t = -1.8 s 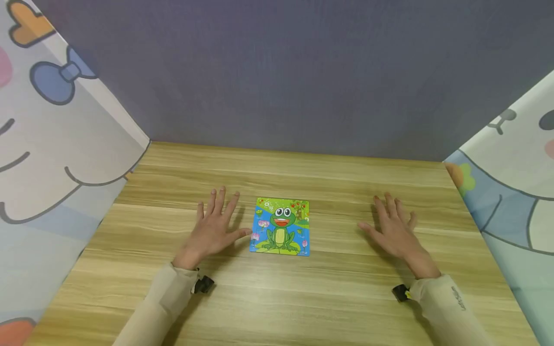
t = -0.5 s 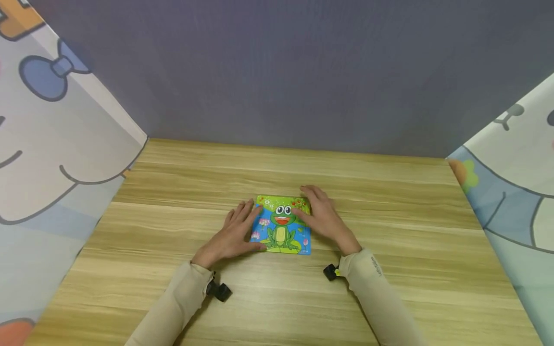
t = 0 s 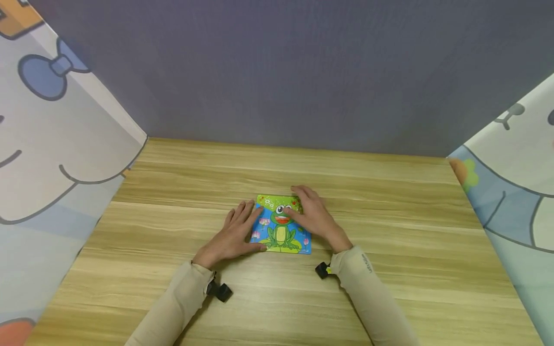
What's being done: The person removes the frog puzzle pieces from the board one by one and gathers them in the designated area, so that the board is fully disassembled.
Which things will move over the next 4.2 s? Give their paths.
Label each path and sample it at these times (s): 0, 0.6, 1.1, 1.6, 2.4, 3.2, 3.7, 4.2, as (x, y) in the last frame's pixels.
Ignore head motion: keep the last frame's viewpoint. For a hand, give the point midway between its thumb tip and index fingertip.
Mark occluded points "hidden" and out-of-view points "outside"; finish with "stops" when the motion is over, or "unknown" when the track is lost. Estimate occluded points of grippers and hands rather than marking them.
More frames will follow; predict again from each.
green and blue puzzle piece with white flower: (267, 207) (267, 207) (267, 207) (267, 207) (267, 206) (269, 205) (272, 202) (287, 199)
right hand: (286, 200) (271, 206) (267, 209) (267, 210) (265, 209) (271, 203) (275, 200) (293, 196)

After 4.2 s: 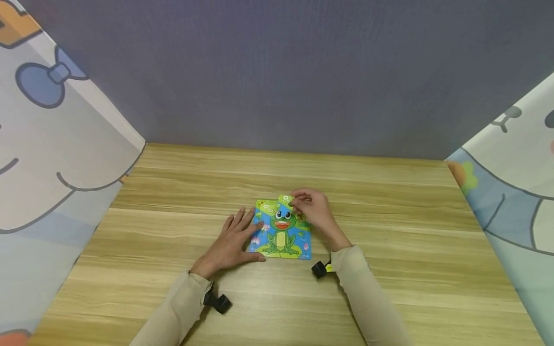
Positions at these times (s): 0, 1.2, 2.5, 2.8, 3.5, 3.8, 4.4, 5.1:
green and blue puzzle piece with white flower: (286, 204) (334, 200) stops
right hand: (291, 200) (344, 195) (349, 195) (349, 195) (340, 193) (324, 195) (291, 201) (277, 211)

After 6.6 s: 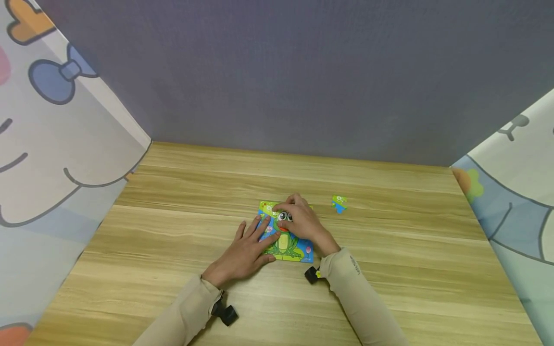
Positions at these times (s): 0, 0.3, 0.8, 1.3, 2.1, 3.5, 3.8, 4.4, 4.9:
puzzle piece with frog eyes: (286, 214) (286, 214) (285, 214) (286, 215) (287, 210) (332, 202) (341, 201) (357, 203) (363, 205)
right hand: (272, 219) (275, 215) (279, 211) (285, 212) (292, 207) (341, 195) (350, 195) (369, 198) (375, 201)

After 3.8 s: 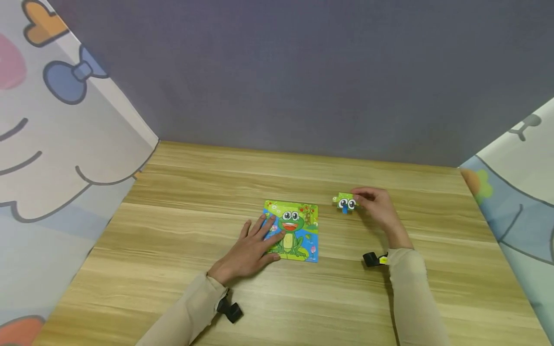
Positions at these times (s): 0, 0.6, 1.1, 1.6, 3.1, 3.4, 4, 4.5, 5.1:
puzzle piece with frog eyes: (346, 201) (363, 203) (369, 206) stops
right hand: (356, 195) (375, 198) (381, 201) (383, 202) (322, 206) (305, 212) (298, 223) stops

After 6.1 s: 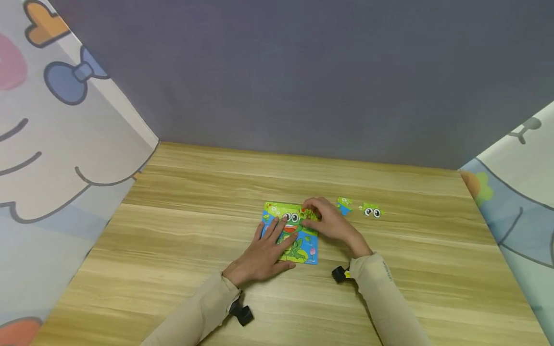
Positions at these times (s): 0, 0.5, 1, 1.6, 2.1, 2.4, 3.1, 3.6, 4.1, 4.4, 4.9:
green puzzle piece with fruit tree: (309, 215) (309, 217) (311, 214) (337, 208) (357, 207) (368, 207) (390, 211) (398, 214) stops
right hand: (301, 218) (306, 216) (317, 210) (344, 201) (365, 199) (378, 200) (399, 204) (406, 207) (410, 206) (409, 204) (375, 198)

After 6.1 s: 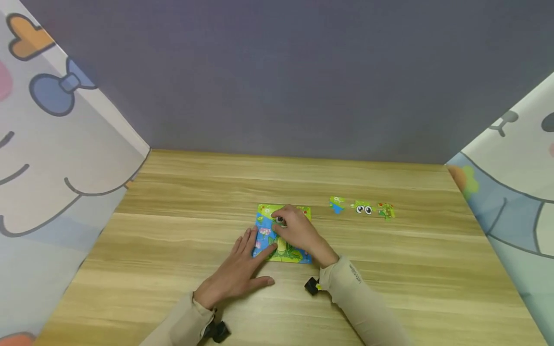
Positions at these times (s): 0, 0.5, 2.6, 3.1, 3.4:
blue puzzle piece with pink lotus: (266, 233) (266, 233) (266, 231) (267, 229) (272, 222)
right hand: (270, 225) (262, 235) (263, 229) (266, 225) (271, 221)

